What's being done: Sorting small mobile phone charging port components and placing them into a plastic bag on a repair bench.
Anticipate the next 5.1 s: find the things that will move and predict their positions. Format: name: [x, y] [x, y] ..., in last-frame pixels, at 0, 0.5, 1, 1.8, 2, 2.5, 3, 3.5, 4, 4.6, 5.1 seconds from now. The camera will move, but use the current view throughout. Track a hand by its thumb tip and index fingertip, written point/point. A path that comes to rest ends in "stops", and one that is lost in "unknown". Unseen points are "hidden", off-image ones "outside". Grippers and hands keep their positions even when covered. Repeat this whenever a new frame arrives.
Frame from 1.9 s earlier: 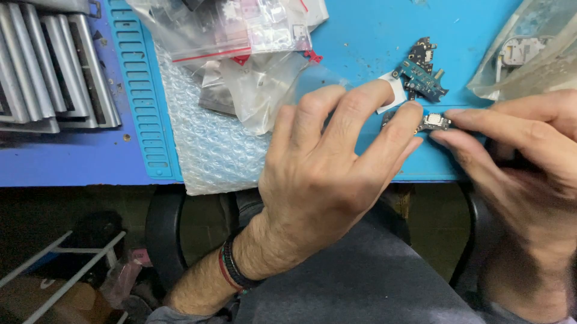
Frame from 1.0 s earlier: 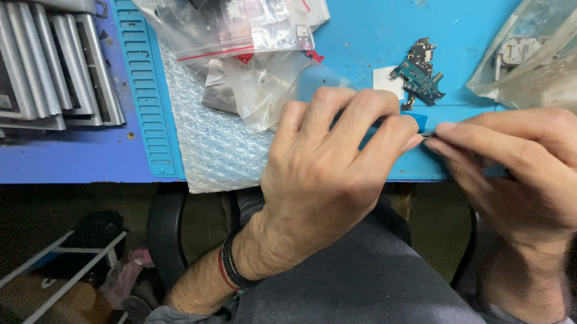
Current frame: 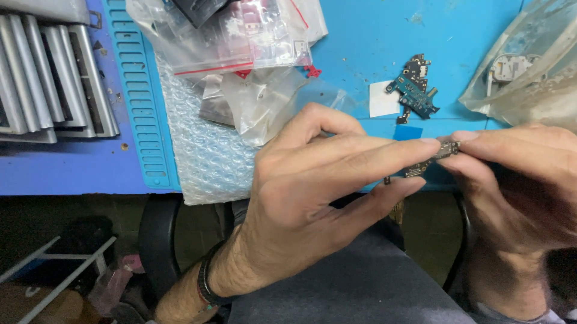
curved black charging port board: [426, 162] [424, 165] [421, 158] [405, 156] [234, 92] outside outside stops
teal circuit board: [414, 96] [414, 96] [414, 96] [414, 96] [414, 96] [414, 96] [414, 96] [414, 96] [422, 103] [429, 116] [188, 11]
left hand: [414, 174]/[428, 146] [420, 178]/[429, 144] [414, 174]/[422, 142] [399, 173]/[387, 155] [254, 100]/[215, 75] outside [372, 160]/[364, 142] [416, 102]/[423, 79] [393, 103]/[405, 83] [410, 100]/[414, 106] [157, 12]/[169, 18]
right hand: [452, 149]/[464, 139] [452, 152]/[464, 142] [448, 144]/[471, 141] [506, 122]/[504, 107] [478, 119]/[481, 109] [483, 122]/[481, 115] [445, 99]/[471, 89] [429, 106]/[457, 89] [435, 108]/[454, 93] [438, 124]/[462, 105] [405, 146]/[429, 121]

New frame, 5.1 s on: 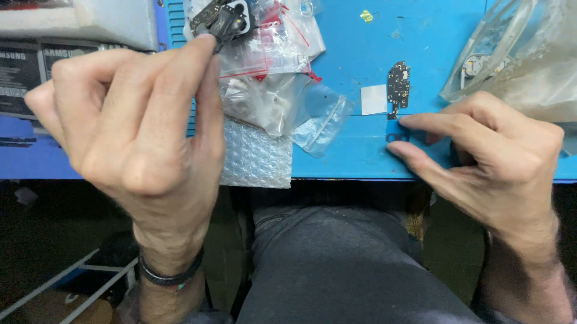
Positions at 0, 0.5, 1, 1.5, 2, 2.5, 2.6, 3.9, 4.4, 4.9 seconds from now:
teal circuit board: [219, 38] [236, 19] stops
black circuit board with gold holes: [398, 83] [398, 83] [404, 89] [407, 87] [405, 88] [413, 111] [411, 115] [425, 114] [427, 114] [336, 56]
notched black charging port board: [396, 99] [396, 99] [403, 102] [411, 108] stops
left hand: [201, 36]/[208, 39] [232, 51]/[228, 28] [406, 115]/[384, 76] [369, 65]/[377, 72] [384, 61]/[383, 82] [392, 133]/[376, 154] [386, 126]/[371, 155] [388, 104]/[402, 109] [395, 107]/[403, 109] [328, 67]/[303, 72]
right hand: [390, 140]/[408, 117] [414, 104]/[430, 83] [438, 100]/[438, 94] [421, 102]/[432, 91] [427, 103]/[442, 84] [421, 113]/[428, 91] [418, 111]/[425, 102] [449, 102]/[440, 123] [461, 105]/[433, 102] [447, 106]/[444, 91]

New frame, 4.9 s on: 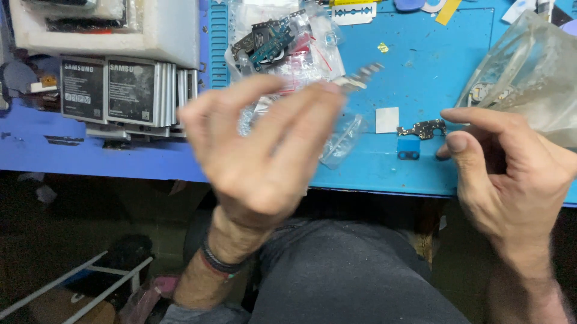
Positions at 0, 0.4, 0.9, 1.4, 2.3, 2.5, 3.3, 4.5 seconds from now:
black circuit board with gold holes: [358, 78] [259, 32] stops
notched black charging port board: [424, 129] [424, 129] [435, 129] [438, 126] [427, 127] [426, 128] [287, 54] [289, 57]
large cloudy plastic bag: [525, 81] [525, 81] [525, 81] [525, 81] [525, 81] [525, 81] [525, 81] [557, 100]
left hand: [351, 88]/[332, 90] [256, 60]/[255, 54] [411, 122]/[411, 131] [424, 116]/[412, 138] [396, 111]/[403, 116] [381, 116]/[397, 120] [278, 58]/[268, 56] [426, 108]/[457, 72]
right hand: [456, 126]/[453, 113] [464, 120]/[459, 113] [513, 125]/[499, 124] [495, 126]/[483, 126] [429, 133]/[454, 113] [428, 135]/[453, 114] [439, 129]/[458, 114] [531, 152]/outside

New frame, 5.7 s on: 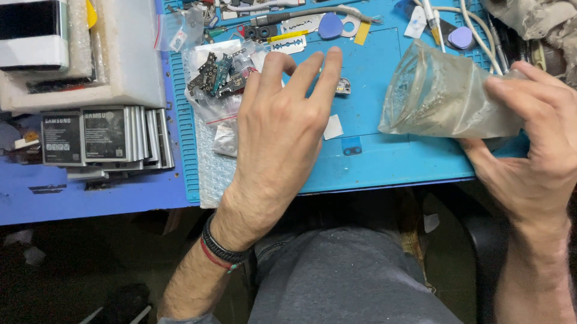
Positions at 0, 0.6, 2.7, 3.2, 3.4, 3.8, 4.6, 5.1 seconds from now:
large cloudy plastic bag: [451, 95] [455, 121] hidden hidden hidden [455, 112] [468, 120] [456, 107]
square silver camera frame: [269, 69] [269, 69] [269, 69] [268, 87] [267, 94] [287, 94] stops
left hand: [303, 90]/[327, 62] [427, 143]/[416, 133] [190, 49]/[194, 47] [262, 72]/[263, 79] [260, 98]/[259, 103] [338, 128]/[351, 114] [445, 163]/[466, 159] [390, 158]/[436, 120]
right hand: [456, 118]/[494, 85] [456, 129]/[485, 99] unknown

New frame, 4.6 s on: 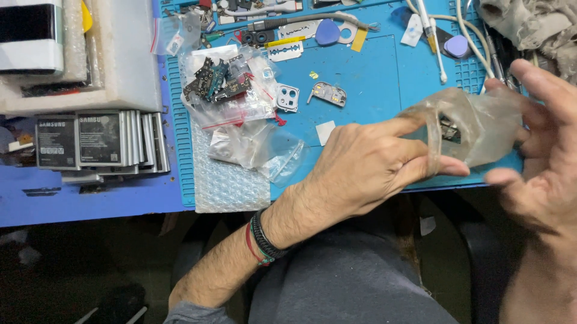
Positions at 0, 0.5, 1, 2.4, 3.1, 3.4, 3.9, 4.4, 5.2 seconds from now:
large cloudy plastic bag: [467, 128] [452, 115] [445, 100] [443, 98] [437, 78] [437, 77] [437, 86] [437, 99] [448, 122]
left hand: [444, 170]/[465, 166] [390, 164]/[435, 127] [392, 142]/[387, 141] [363, 141]/[379, 137] [365, 139]/[378, 130] [361, 137]/[384, 116] [362, 144]/[372, 147] [368, 150]/[390, 131] [391, 163]/[422, 146]
right hand: [488, 181]/[528, 81] [479, 129]/[501, 102] [543, 78]/[538, 87] [561, 42]/[541, 71] [564, 58]/[554, 74] [560, 62]/[552, 70] [545, 75]/[536, 72] [506, 99]/[523, 103] [465, 117]/[506, 75]

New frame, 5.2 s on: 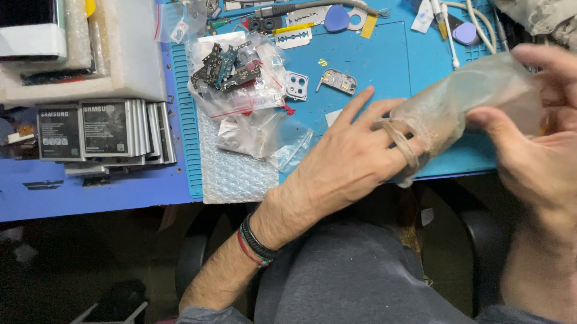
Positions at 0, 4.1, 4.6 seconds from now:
large cloudy plastic bag: [462, 108] [433, 97] [433, 97]
left hand: [404, 150]/[436, 133] [323, 105]/[324, 99] [379, 114]/[387, 108]

